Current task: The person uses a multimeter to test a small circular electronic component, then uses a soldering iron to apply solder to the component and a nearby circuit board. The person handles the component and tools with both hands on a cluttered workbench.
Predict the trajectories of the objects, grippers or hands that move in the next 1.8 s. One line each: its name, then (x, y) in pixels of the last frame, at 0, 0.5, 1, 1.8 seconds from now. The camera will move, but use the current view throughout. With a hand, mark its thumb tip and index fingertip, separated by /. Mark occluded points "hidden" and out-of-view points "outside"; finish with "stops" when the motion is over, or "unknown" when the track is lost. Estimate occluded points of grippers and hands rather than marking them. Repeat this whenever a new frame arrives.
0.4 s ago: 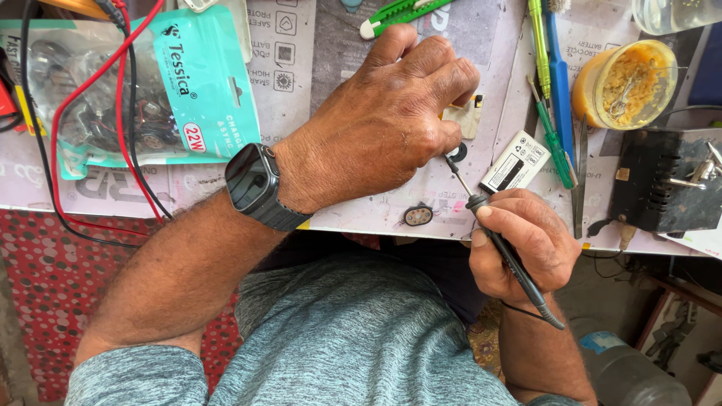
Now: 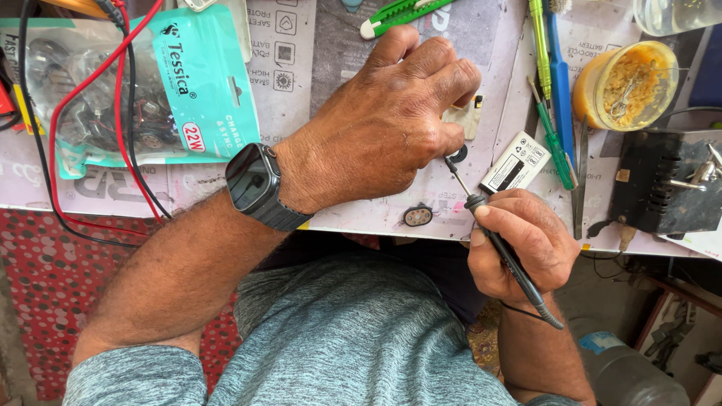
black soldering iron: (503, 247) (503, 247) (518, 256) (525, 242)
right hand: (481, 222)/(489, 205) (482, 223)/(486, 203) (498, 237)/(521, 218) (509, 233)/(541, 212)

